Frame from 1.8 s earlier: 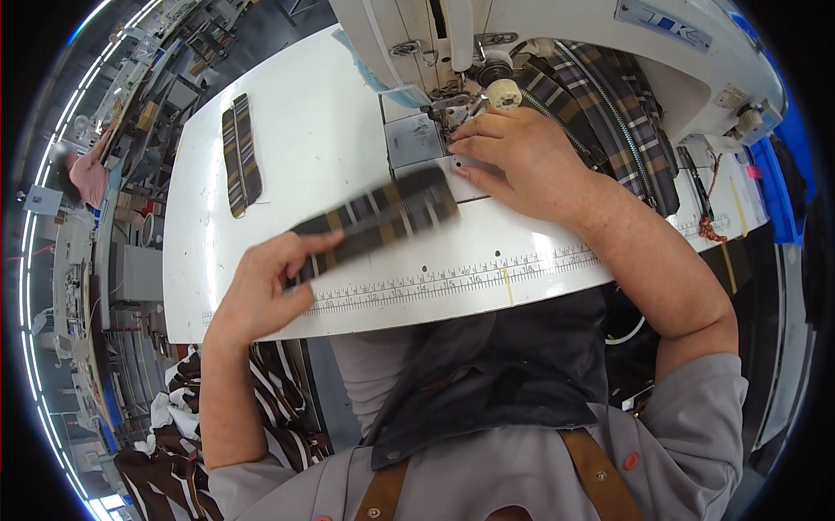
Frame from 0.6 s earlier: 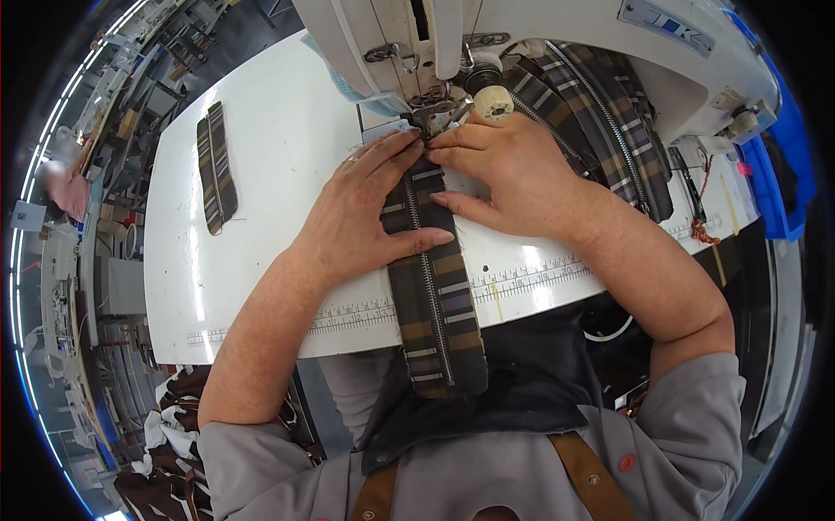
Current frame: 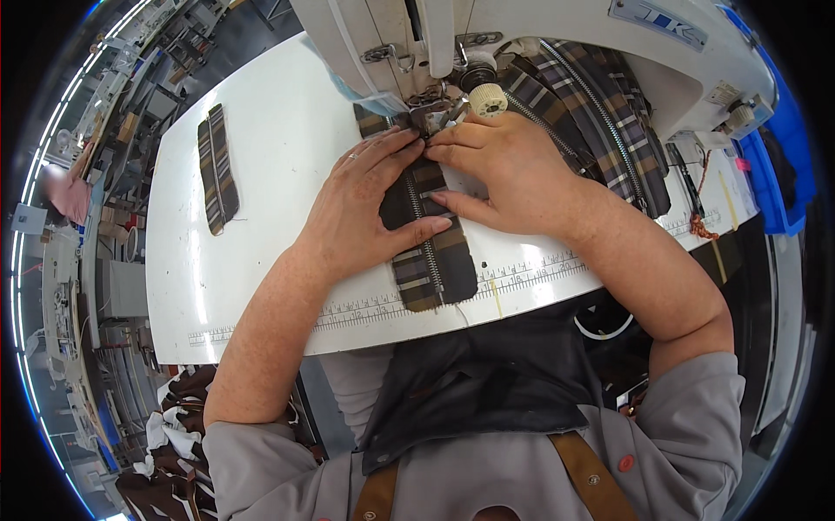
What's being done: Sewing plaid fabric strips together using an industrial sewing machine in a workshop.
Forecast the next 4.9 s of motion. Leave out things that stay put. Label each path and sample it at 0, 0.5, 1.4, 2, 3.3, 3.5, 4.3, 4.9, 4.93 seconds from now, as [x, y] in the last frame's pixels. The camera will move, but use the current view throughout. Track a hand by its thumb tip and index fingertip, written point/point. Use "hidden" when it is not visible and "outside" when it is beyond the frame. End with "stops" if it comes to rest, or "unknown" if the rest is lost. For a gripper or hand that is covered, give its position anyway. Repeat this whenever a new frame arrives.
plaid fabric strip with zipper: [416, 202] [394, 153] [347, 94] [218, 151] [209, 153] stops
purple plaid fabric strip with zipper: [605, 116] [605, 116] [605, 116] [605, 116] [498, 273] [430, 258] [435, 265] [427, 261] [429, 260]
left hand: [436, 227]/[416, 145] [433, 221]/[415, 149] [393, 144]/[399, 125] [242, 212]/[238, 176] [469, 187]/[465, 168] [441, 192]/[425, 162] [424, 175]/[418, 147] [308, 149]/[311, 132] [295, 144]/[299, 123]
right hand: [444, 197]/[439, 155] [446, 195]/[440, 155] [448, 191]/[440, 159] [456, 182]/[446, 155] [525, 270]/[540, 249] [491, 259]/[503, 240] [450, 196]/[446, 159] [447, 206]/[441, 159] [446, 205]/[439, 158]

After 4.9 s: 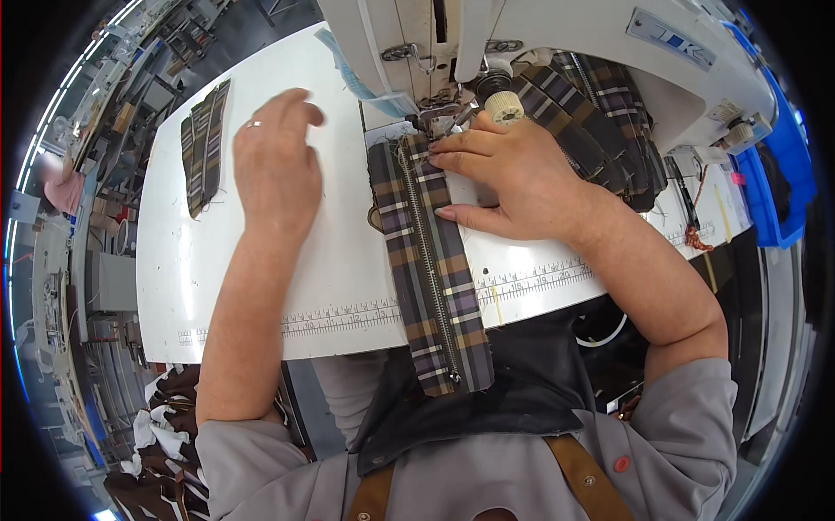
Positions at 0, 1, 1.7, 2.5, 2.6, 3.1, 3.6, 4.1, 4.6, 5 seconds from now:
purple plaid fabric strip with zipper: [429, 264] [428, 251] [407, 164] [359, 98] [355, 95] [379, 273] [453, 272] [434, 270] [430, 250] [417, 199]
left hand: [296, 141]/[302, 120] [445, 233]/[417, 151] [439, 211]/[415, 157] [409, 168]/[404, 133] [400, 162]/[402, 130] [414, 164]/[414, 159] [417, 201]/[412, 157] [411, 196]/[417, 151] [420, 221]/[418, 145] [424, 221]/[417, 144]
right hand: [448, 210]/[443, 162] [452, 212]/[444, 159] [455, 206]/[446, 160] [452, 200]/[447, 162] [452, 199]/[447, 161] [458, 190]/[451, 161] [454, 210]/[446, 179] [448, 206]/[442, 162] stops

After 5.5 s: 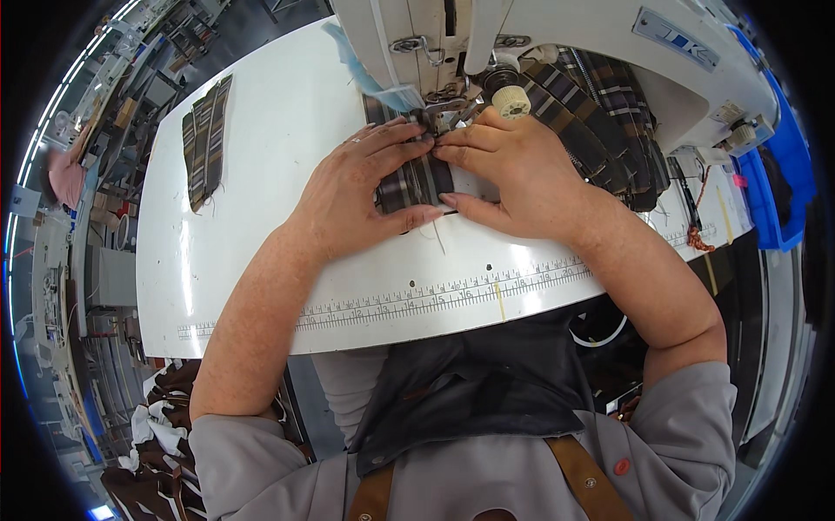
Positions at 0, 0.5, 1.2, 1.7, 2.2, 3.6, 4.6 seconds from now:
purple plaid fabric strip with zipper: [402, 146] [366, 94] [295, 92] [230, 140] stops
plaid fabric strip with zipper: [575, 117] [575, 117] [559, 139] [602, 189] [462, 313] [431, 247] [403, 146]
left hand: [424, 215]/[423, 142] [408, 156]/[409, 129] [291, 145]/[308, 123] [409, 195]/[429, 180] [424, 220]/[412, 156] [422, 185]/[421, 138] [424, 190]/[423, 142]
right hand: [454, 197]/[446, 154] [452, 195]/[449, 156] [521, 105]/[537, 85] [621, 170]/[625, 179] [501, 257]/[511, 235] [448, 202]/[448, 157] [452, 199]/[450, 153]

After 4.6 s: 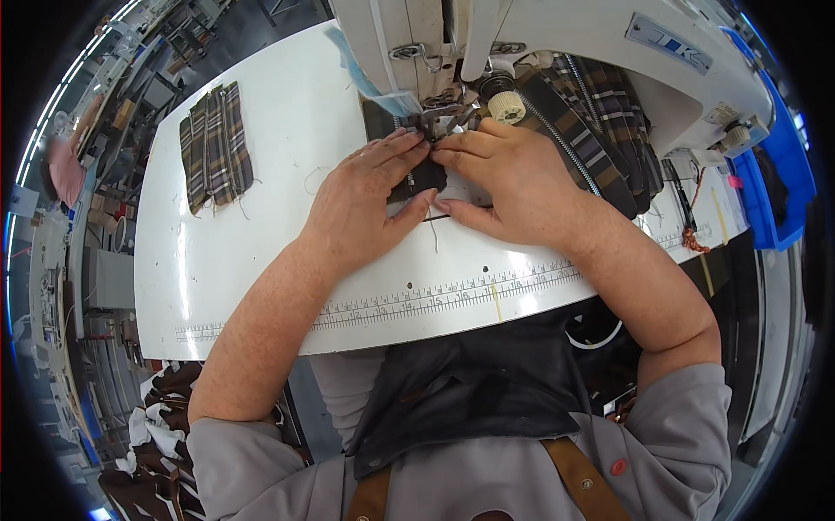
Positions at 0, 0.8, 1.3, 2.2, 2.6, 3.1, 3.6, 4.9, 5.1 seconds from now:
plaid fabric strip with zipper: [402, 150] [359, 97] [362, 239] [435, 286] [430, 273] [429, 266] [423, 225] [366, 101] [362, 85]
left hand: [421, 193]/[421, 146] [409, 163]/[388, 114] [265, 328]/[307, 281] [422, 268]/[431, 237] [415, 230]/[419, 144] [422, 229]/[422, 143] [428, 237]/[420, 147] [397, 154]/[405, 131] [383, 147]/[399, 121]
right hand: [449, 203]/[448, 157] [448, 203]/[443, 161] [455, 195]/[444, 163] [450, 209]/[443, 181] [447, 199]/[443, 162] stops

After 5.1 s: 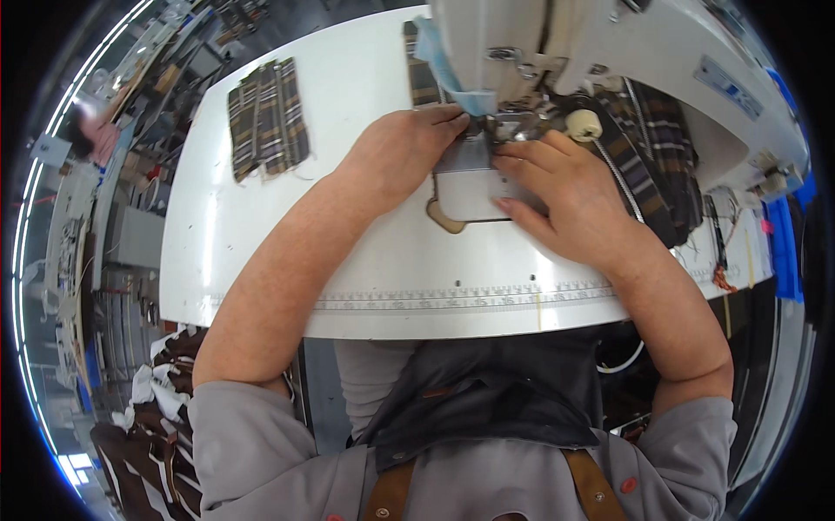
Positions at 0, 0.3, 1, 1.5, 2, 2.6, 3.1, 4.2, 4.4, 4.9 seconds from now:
plaid fabric strip with zipper: [427, 78] [349, 84] [280, 114] stops
plaid fabric strip with zipper: [629, 169] [629, 169] [625, 188] [639, 197] [501, 303] [482, 276] [484, 265] [479, 164] [474, 143] [456, 105]
left hand: [440, 143]/[458, 120] [355, 139]/[367, 119] [374, 205]/[379, 176] [425, 221]/[434, 202] [501, 212]/[456, 131] [471, 209]/[475, 171] [477, 203]/[481, 153] [477, 203]/[477, 154] [478, 203]/[478, 153] [479, 190]/[469, 134]
right hand: [504, 204]/[505, 167] [507, 202]/[503, 167] [578, 159]/[613, 123] [619, 150]/[645, 124] [503, 323]/[515, 299] [500, 217]/[503, 169] [501, 210]/[507, 164] stops

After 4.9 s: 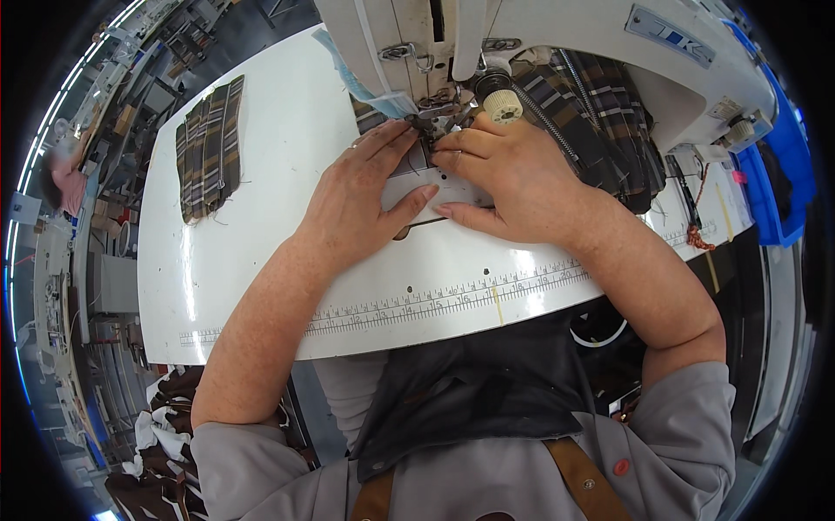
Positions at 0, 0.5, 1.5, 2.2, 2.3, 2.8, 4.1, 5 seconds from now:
plaid fabric strip with zipper: [376, 111] [292, 172] [408, 283] [430, 275] [430, 275] [422, 238] [373, 110] [326, 72]
left hand: [425, 190]/[407, 134] [359, 181]/[314, 133] [443, 288]/[437, 200] [448, 249]/[404, 152] [451, 247]/[412, 150] [449, 244]/[417, 147] [414, 179]/[409, 147] [313, 150]/[320, 144]
right hand: [446, 207]/[445, 162] [448, 200]/[445, 162] [451, 209]/[438, 172] [441, 194]/[441, 163] [444, 196]/[444, 165] [441, 205]/[443, 160] [450, 195]/[448, 165] [453, 188]/[445, 158]

